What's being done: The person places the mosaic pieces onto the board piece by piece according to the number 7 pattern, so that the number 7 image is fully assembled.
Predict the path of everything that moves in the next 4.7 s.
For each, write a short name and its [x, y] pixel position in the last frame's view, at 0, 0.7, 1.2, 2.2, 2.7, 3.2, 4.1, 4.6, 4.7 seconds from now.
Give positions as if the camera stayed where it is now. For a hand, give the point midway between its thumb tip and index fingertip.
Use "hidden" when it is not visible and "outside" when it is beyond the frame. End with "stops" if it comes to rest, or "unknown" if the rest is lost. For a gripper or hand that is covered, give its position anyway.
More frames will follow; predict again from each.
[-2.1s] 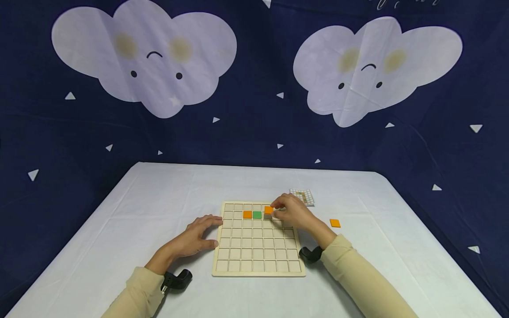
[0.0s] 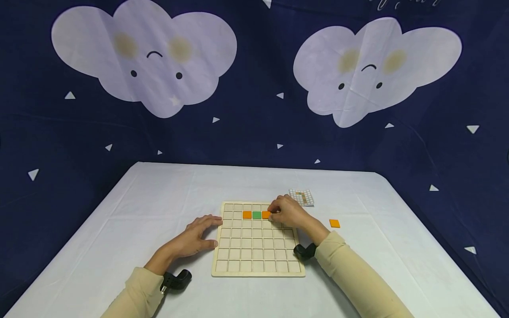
right hand: [269, 216] [269, 216] [271, 214] [286, 213] [295, 216] [304, 221] [314, 229] [316, 233] [317, 233]

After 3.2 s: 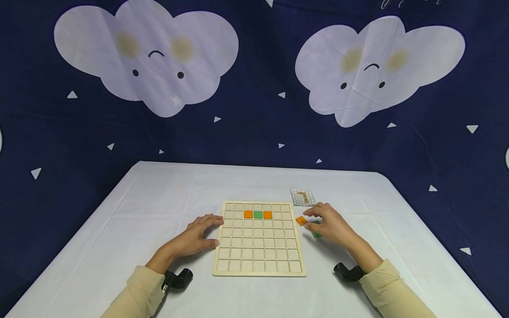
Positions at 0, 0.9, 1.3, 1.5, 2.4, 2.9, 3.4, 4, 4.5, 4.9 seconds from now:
right hand: [305, 221] [316, 229] [317, 233] [318, 233] [320, 236] [320, 237] [321, 238] [321, 237] [317, 233] [312, 231]

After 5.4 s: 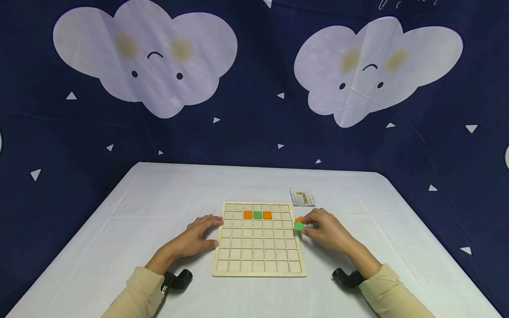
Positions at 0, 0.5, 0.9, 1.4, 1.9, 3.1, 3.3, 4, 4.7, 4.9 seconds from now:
green square mosaic tile: [300, 226] [290, 223] [285, 221] [278, 218] [273, 217] [267, 221] stops
right hand: [303, 229] [293, 225] [288, 222] [282, 220] [276, 219] [270, 223] stops

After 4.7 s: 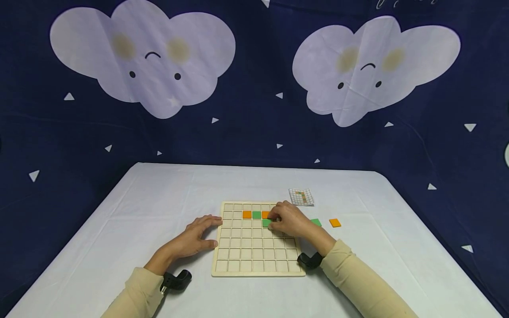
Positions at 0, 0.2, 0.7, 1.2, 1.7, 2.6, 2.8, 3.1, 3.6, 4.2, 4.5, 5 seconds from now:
right hand: [269, 224] [269, 224] [272, 219] [280, 218] [293, 218] [303, 219] [304, 220] [302, 221] [301, 222] [302, 223] [303, 225] [304, 226]

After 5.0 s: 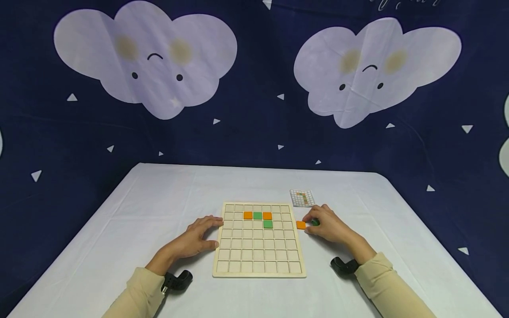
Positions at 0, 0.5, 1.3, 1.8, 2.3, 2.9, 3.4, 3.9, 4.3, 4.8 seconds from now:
orange square mosaic tile: [301, 225] [301, 225] [298, 222] [290, 225] [281, 229] [274, 230] [272, 231] stops
right hand: [305, 227] [306, 227] [303, 223] [295, 226] [286, 230] [279, 232] [275, 232] [273, 233] stops

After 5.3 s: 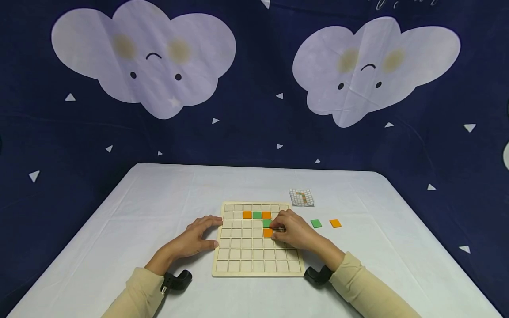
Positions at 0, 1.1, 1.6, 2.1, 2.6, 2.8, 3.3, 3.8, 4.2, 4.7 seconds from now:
right hand: [271, 234] [285, 224] [296, 220] [304, 220] [312, 220] [315, 222] [318, 222] stops

